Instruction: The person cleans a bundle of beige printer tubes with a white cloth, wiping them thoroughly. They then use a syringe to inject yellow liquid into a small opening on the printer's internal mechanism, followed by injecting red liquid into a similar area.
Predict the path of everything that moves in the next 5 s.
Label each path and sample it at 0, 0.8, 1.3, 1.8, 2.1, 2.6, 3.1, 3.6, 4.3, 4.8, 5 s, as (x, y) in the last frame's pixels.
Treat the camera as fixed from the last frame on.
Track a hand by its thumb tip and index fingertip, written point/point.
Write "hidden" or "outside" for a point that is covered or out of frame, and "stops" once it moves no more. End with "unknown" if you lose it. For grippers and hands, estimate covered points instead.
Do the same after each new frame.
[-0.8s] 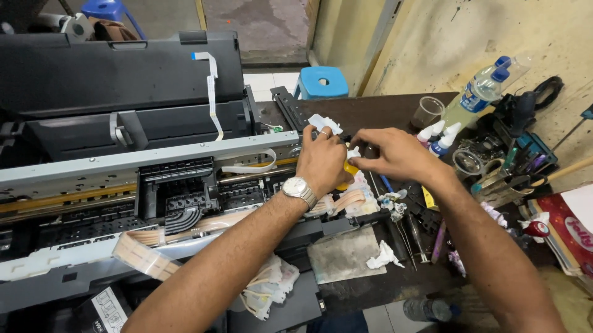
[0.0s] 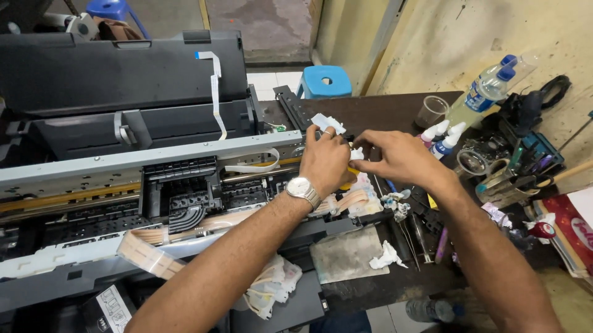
yellow ink bottle: (352, 170) (355, 158) (377, 144) (373, 143) (368, 147) (365, 144) (368, 144) (371, 137) stops
red ink bottle: (427, 139) (427, 139) (427, 139) (427, 139) (427, 139) (427, 139) (427, 139) (419, 146) (427, 147) (365, 157) (366, 154)
translucent white bottle cap: (442, 126) (442, 126) (442, 126) (442, 126) (442, 126) (442, 126) (442, 126) (447, 127) (456, 129) (382, 141) (378, 139)
left hand: (355, 177)/(343, 157) (348, 165)/(343, 158) (366, 169)/(352, 135) (450, 308)/(453, 290) (443, 332)/outside outside outside (364, 166)/(366, 162) (375, 181)/(364, 159) (374, 180)/(356, 159) (375, 176)/(356, 157)
right hand: (355, 163)/(360, 148) (351, 164)/(358, 152) (386, 133)/(397, 133) (374, 128)/(389, 134) (365, 130)/(381, 132) (366, 132)/(375, 128) (374, 139)/(386, 128) (424, 135)/(438, 127) (436, 131)/(451, 129) (363, 149)/(379, 143) (366, 148)/(368, 135)

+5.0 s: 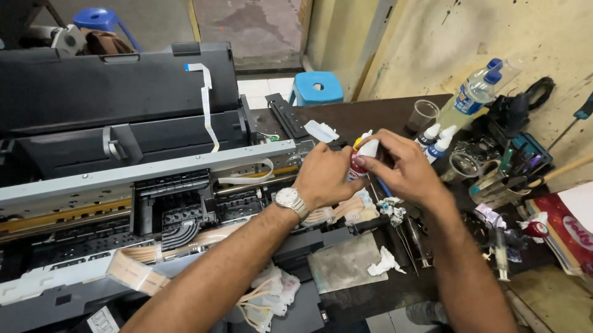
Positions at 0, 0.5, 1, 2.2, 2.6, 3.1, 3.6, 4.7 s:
red ink bottle: (359, 165) (357, 166) (358, 165) (361, 165) (361, 164) (361, 165) (360, 166) (354, 176)
translucent white bottle cap: (370, 148) (370, 149) (369, 147) (373, 250) stops
metal tweezers: (409, 250) (409, 250) (409, 250) (409, 250) (409, 250) (421, 242) (404, 266) (408, 238)
ink-stained tissue wad: (396, 216) (396, 216) (396, 216) (396, 216) (396, 216) (407, 225) (391, 254) (389, 243)
left hand: (368, 185)/(350, 166) (369, 183)/(348, 166) (372, 182)/(349, 166) (370, 182)/(348, 163) (369, 183)/(348, 162) (369, 183)/(349, 162) (373, 183)/(346, 166) (349, 191)/(346, 171)
right hand: (358, 158)/(360, 145) (375, 164)/(360, 145) (375, 160)/(359, 139) (370, 263)/(373, 243) (413, 248)/(416, 245) (416, 257)/(424, 251) (405, 281)/(404, 264) (392, 241)/(401, 233)

